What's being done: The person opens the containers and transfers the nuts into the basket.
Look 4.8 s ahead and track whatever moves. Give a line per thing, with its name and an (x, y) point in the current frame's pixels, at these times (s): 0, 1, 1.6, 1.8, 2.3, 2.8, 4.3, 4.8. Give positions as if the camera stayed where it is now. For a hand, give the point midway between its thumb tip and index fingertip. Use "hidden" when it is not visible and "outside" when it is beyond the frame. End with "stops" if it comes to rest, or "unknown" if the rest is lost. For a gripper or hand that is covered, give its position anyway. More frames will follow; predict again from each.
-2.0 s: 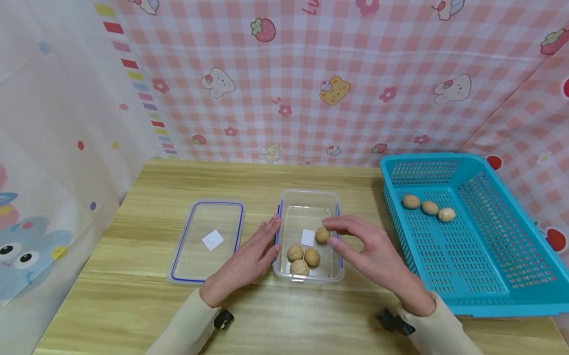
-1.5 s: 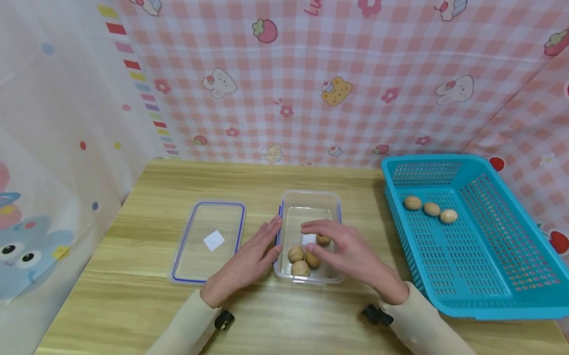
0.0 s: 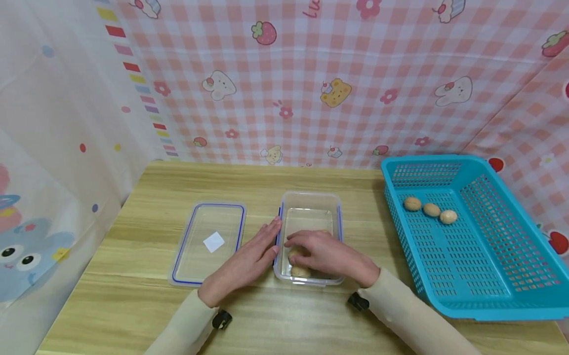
brown walnut: (294, 255) (293, 256) (294, 254) (296, 252) (299, 253) (304, 252) (354, 240) (386, 237)
right hand: (285, 249) (286, 252) (287, 248) (289, 247) (292, 246) (296, 248) (347, 238) (378, 237)

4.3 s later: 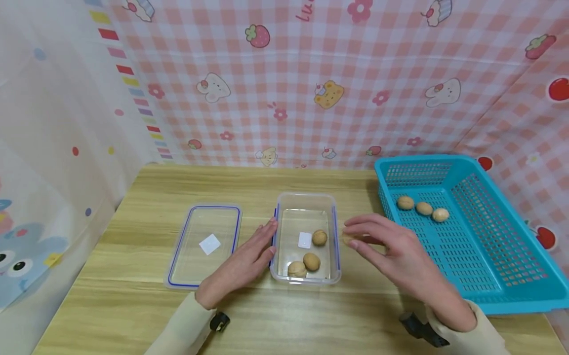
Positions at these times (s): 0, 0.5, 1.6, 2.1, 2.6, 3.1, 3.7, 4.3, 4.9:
brown walnut: (349, 239) (381, 235) (423, 216) (422, 212) (418, 207) (414, 212) (411, 220) stops
right hand: (343, 237) (372, 236) (409, 218) (408, 211) (406, 204) (399, 207) (397, 217) stops

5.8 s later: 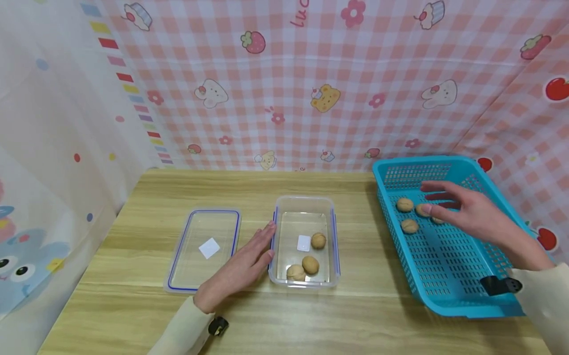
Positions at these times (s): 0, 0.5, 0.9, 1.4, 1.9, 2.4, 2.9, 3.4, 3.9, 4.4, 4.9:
right hand: (415, 196) (410, 194) (397, 200) (370, 208) (343, 221) (316, 236) (291, 248) (282, 258) (282, 262) (283, 264) (285, 269)

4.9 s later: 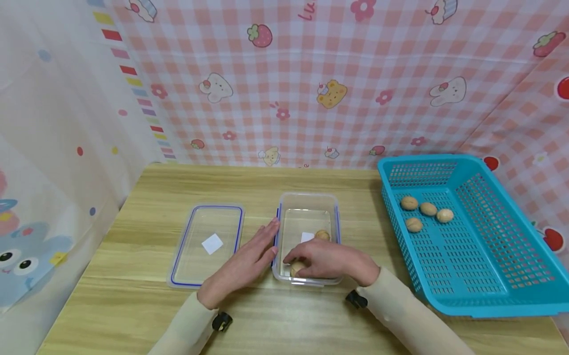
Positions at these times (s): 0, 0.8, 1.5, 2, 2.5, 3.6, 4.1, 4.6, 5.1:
large pale walnut: (298, 269) (298, 267) (302, 258) (309, 253) (320, 248) (368, 235) (400, 230) (420, 222) (434, 216)
right hand: (288, 266) (290, 264) (295, 254) (303, 250) (314, 244) (363, 233) (394, 229) (414, 223) (424, 216)

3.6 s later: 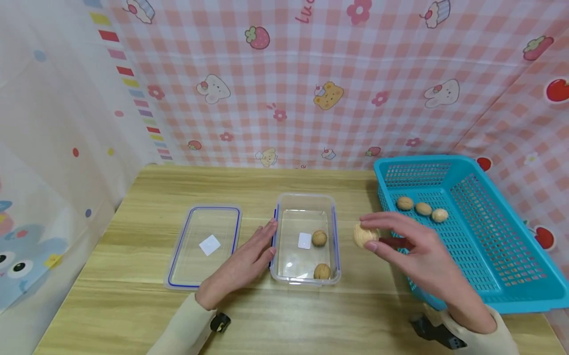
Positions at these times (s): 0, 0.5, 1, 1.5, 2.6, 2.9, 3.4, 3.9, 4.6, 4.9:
large pale walnut: (365, 235) (396, 229) (416, 221) (429, 215) (434, 212) (433, 213) (432, 218) (429, 225) (426, 230) (427, 231)
right hand: (360, 232) (390, 228) (410, 222) (420, 215) (421, 206) (420, 206) (417, 213) (414, 219) (413, 225) (414, 224)

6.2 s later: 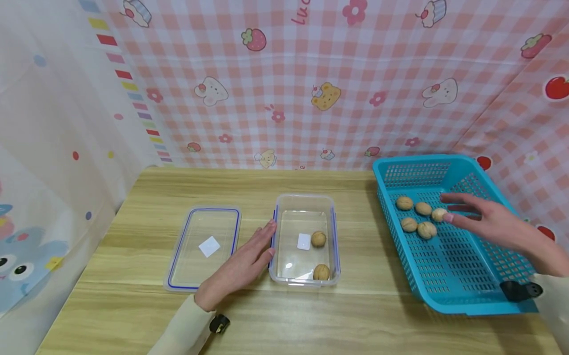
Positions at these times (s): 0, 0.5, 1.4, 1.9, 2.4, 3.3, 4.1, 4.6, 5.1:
round brown walnut: (318, 239) (318, 239) (318, 239) (318, 239) (318, 239) (318, 239) (296, 243) (292, 237) (292, 236)
right hand: (434, 205) (432, 204) (397, 211) (359, 219) (332, 227) (295, 229) (288, 237) (284, 236) (282, 235)

